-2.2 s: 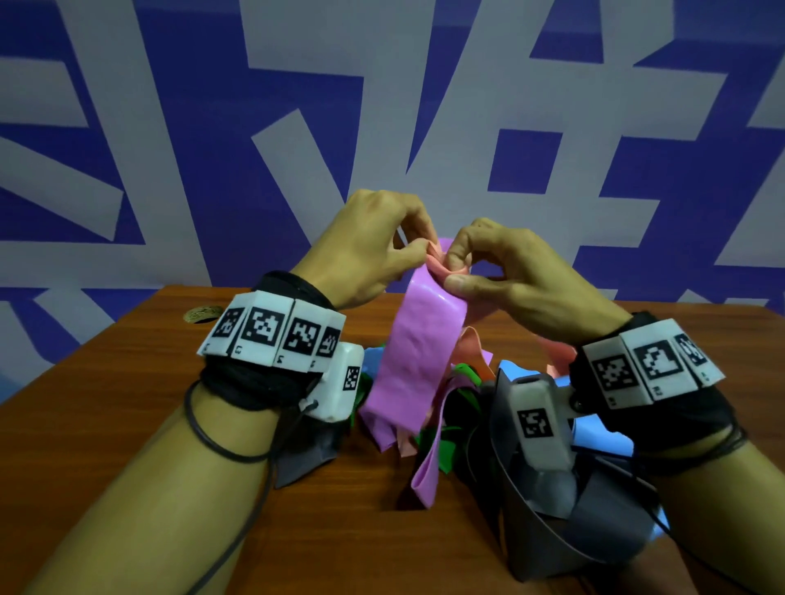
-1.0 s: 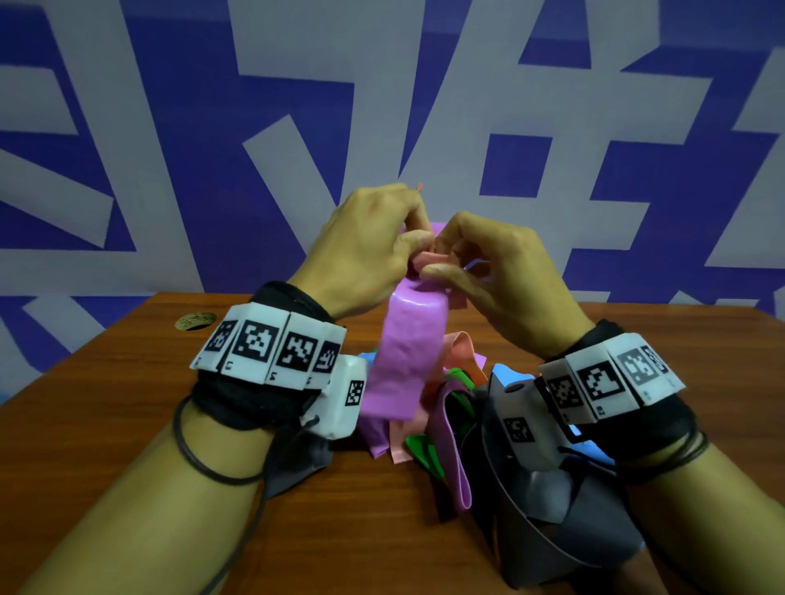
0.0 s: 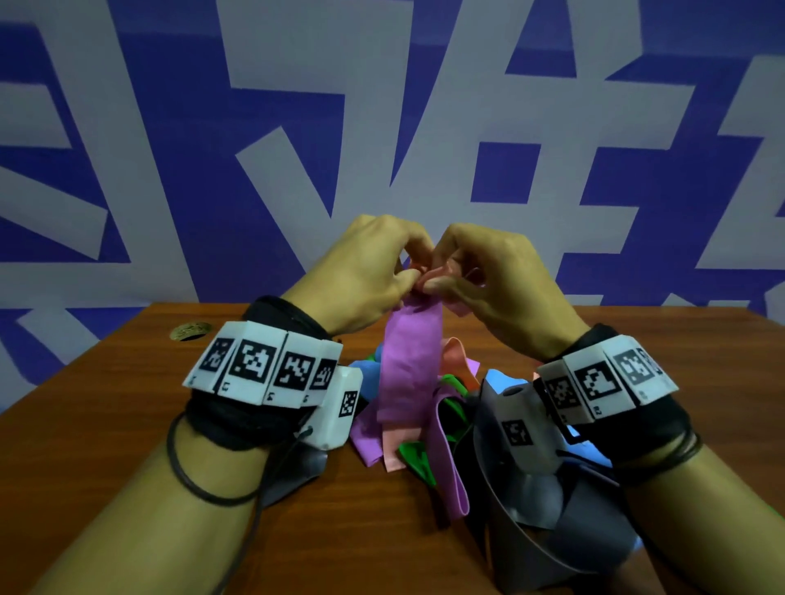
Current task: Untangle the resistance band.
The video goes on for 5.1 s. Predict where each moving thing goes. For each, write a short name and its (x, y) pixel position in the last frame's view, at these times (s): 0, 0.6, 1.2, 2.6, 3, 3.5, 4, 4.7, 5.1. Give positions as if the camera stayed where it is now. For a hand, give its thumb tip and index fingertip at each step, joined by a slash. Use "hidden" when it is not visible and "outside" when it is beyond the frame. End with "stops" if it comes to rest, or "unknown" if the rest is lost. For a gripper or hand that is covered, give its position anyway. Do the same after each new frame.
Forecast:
salmon pink resistance band: (430, 278) (417, 267) (438, 267) (411, 269) (421, 242) (415, 233) (414, 337) (380, 348) (380, 348)
purple resistance band: (411, 356) (402, 351) (425, 359) (398, 354) (410, 333) (414, 348) (375, 403) stops
purple resistance band: (446, 459) (446, 459) (446, 459) (446, 459) (446, 459) (446, 459) (446, 459) (429, 376) (501, 266)
green resistance band: (453, 393) (453, 393) (453, 393) (453, 393) (453, 393) (453, 393) (453, 393) (447, 355) (459, 314)
left hand: (421, 271)/(439, 264) (410, 246)/(407, 249) (423, 259)/(438, 248) (383, 228)/(387, 237) (405, 214)/(413, 227) (408, 231)/(377, 235) (427, 260)/(415, 219) (422, 281)/(437, 292) (445, 299)/(445, 281)
right hand: (424, 283)/(439, 272) (423, 273)/(434, 279) (435, 277)/(450, 270) (425, 299)/(443, 298) (419, 285)/(415, 273) (459, 249)/(463, 254) (454, 309)/(453, 299) (433, 336)/(441, 343) (481, 270)/(478, 281)

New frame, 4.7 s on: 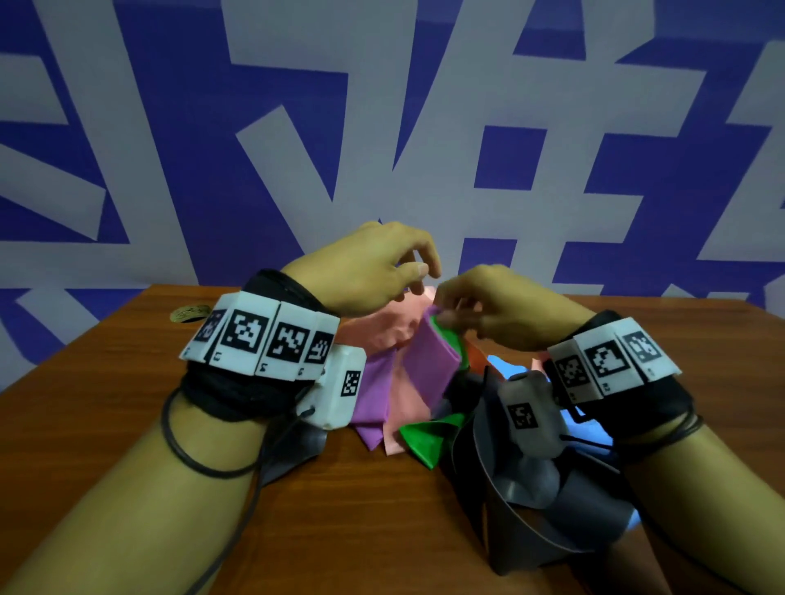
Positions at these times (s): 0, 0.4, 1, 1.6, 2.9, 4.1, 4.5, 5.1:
purple resistance band: (430, 358) (510, 242) (508, 229) (485, 283) (437, 332) (481, 331) (455, 306) (459, 313)
green resistance band: (449, 337) (462, 295) (441, 252) (425, 268) (428, 238) (424, 257) (427, 223) (430, 232)
left hand: (425, 265)/(439, 276) (447, 282)/(447, 265) (440, 279)/(430, 250) (396, 264)/(420, 252) (430, 253)/(419, 230) (430, 219)/(425, 238) (437, 217)/(425, 216) (431, 200)/(422, 210)
right hand: (434, 321)/(442, 328) (484, 254)/(481, 266) (512, 241)/(507, 226) (448, 238)/(448, 241) (441, 260)/(442, 236) (440, 239)/(440, 231) (418, 248)/(449, 240) (436, 233)/(448, 240)

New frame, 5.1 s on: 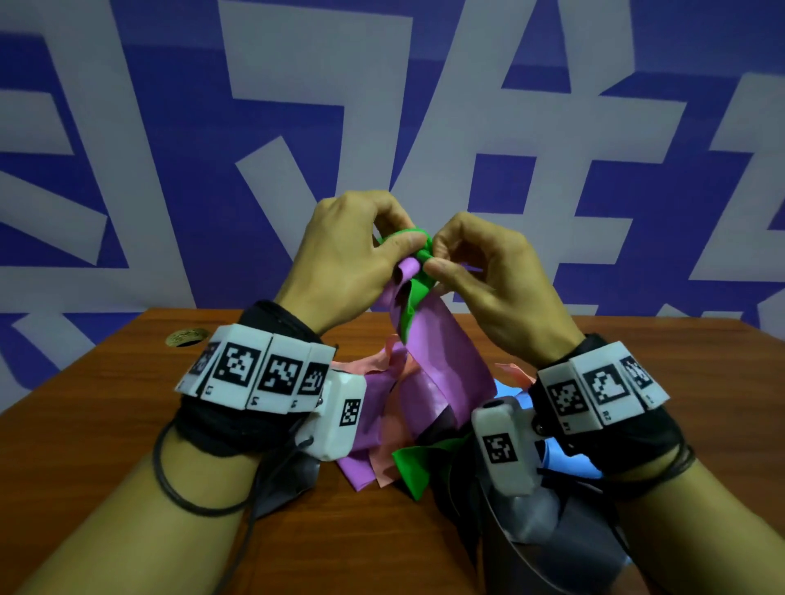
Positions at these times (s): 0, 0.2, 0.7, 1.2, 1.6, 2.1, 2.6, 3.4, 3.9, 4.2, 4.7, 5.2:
purple resistance band: (443, 347) (449, 336) (443, 310) (449, 357) (408, 295) (420, 347) (421, 347) (431, 369) (430, 370) (417, 350) (437, 346) (418, 364)
green resistance band: (417, 264) (425, 275) (434, 276) (425, 275) (417, 235) (423, 279) (433, 304) (418, 286) (426, 289) (426, 294) (434, 259) (416, 296)
left hand: (422, 229)/(413, 239) (423, 234)/(405, 240) (425, 232)/(405, 246) (444, 242)/(423, 240) (410, 209)/(411, 224) (426, 237)/(404, 252) (430, 237)/(406, 250) (419, 229)/(401, 247) (418, 221)/(405, 239) (428, 220)/(402, 235) (429, 222)/(414, 233) (430, 215)/(412, 228)
right hand: (427, 261)/(438, 267) (425, 263)/(436, 258) (427, 261)/(430, 256) (428, 263)/(442, 267) (428, 247)/(439, 253) (426, 263)/(437, 267) (429, 249)/(437, 260) (415, 262)/(436, 268) (434, 253)/(441, 267) (422, 251)/(438, 263) (421, 258)/(448, 256) (424, 244)/(440, 261)

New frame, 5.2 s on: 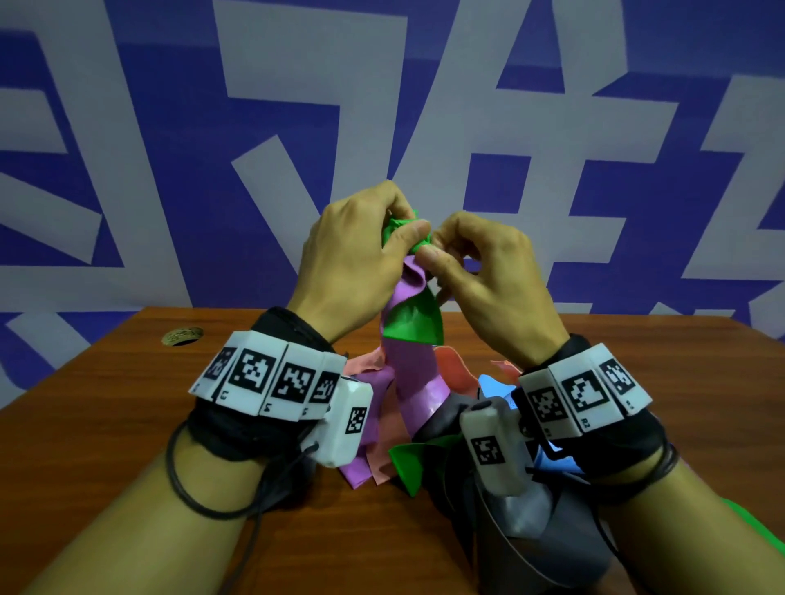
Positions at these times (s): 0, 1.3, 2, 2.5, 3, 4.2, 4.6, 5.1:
purple resistance band: (413, 362) (405, 316) (402, 334) (405, 325) (395, 340) (410, 349) (400, 503) (400, 503)
green resistance band: (412, 294) (406, 243) (419, 250) (414, 241) (421, 245) (377, 363) (366, 498) (366, 498)
knotted green and gray resistance bands: (420, 460) (420, 460) (420, 460) (420, 460) (420, 460) (420, 460) (420, 460) (435, 405)
left hand: (426, 215)/(408, 227) (424, 209)/(392, 231) (420, 215)/(398, 237) (405, 207)/(388, 231) (413, 216)/(402, 237) (403, 226)/(375, 271) (430, 298)/(408, 304) (448, 331)/(433, 330)
right hand: (420, 243)/(435, 260) (418, 240)/(432, 259) (411, 256)/(433, 264) (420, 253)/(432, 259) (410, 259)/(441, 270) (446, 324)/(431, 280) (450, 400)/(439, 371) (445, 400)/(433, 371)

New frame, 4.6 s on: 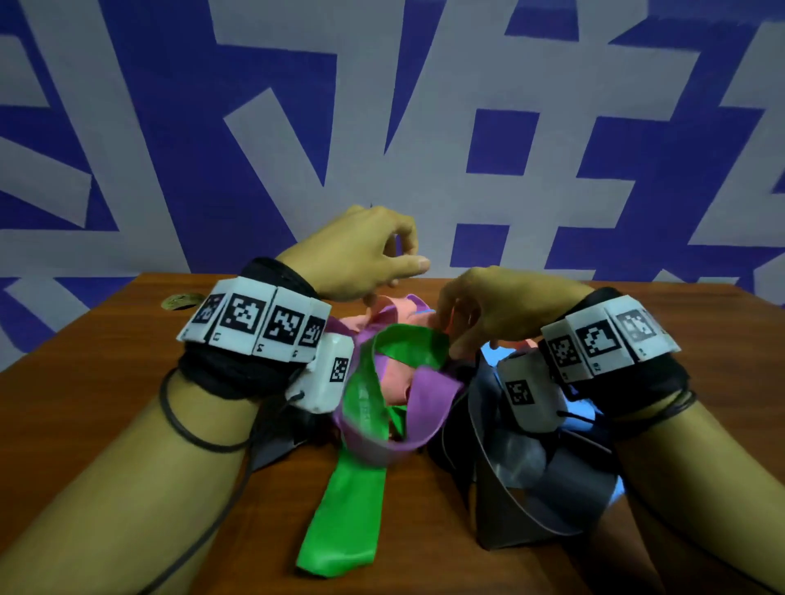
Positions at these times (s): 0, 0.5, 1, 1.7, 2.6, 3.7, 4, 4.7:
knotted green and gray resistance bands: (444, 429) (435, 362) (462, 292) (415, 254) (411, 242) (413, 245) (405, 259) (418, 236)
left hand: (431, 257)/(408, 263) (449, 291)/(434, 289) (461, 294)/(443, 260) (405, 221)/(409, 216) (424, 228)/(408, 229) (424, 217)/(416, 224) (408, 210)/(400, 221) (425, 198)/(413, 210)
right hand: (450, 360)/(439, 332) (445, 361)/(433, 333) (433, 239)/(443, 231) (431, 261)/(440, 232) (425, 242)/(431, 229) (411, 243)/(446, 238) (411, 245)/(436, 256) (424, 215)/(445, 229)

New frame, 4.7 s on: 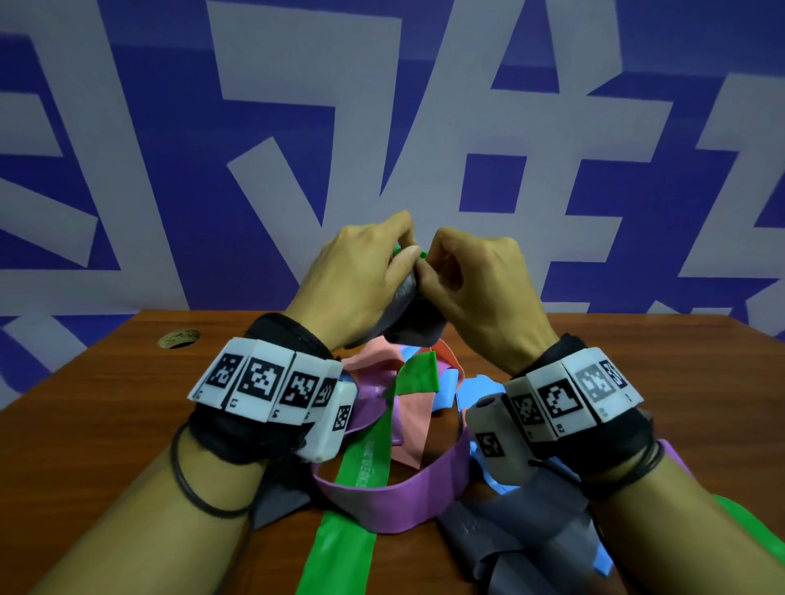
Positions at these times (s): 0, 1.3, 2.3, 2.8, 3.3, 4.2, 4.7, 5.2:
knotted green and gray resistance bands: (411, 282) (412, 297) (406, 263) (413, 271) (411, 266) (399, 269) (402, 260) (407, 261)
left hand: (417, 244)/(406, 255) (416, 270)/(411, 269) (397, 229)/(395, 234) (426, 246)/(406, 245) (407, 248)/(401, 253) (387, 237)/(387, 266) (393, 216)/(402, 231) (416, 231)/(409, 236)
right hand: (417, 260)/(438, 273) (416, 288)/(427, 303) (424, 256)/(424, 252) (423, 264)/(430, 277) (414, 259)/(428, 274) (412, 254)/(431, 270) (422, 259)/(428, 266) (414, 254)/(431, 273)

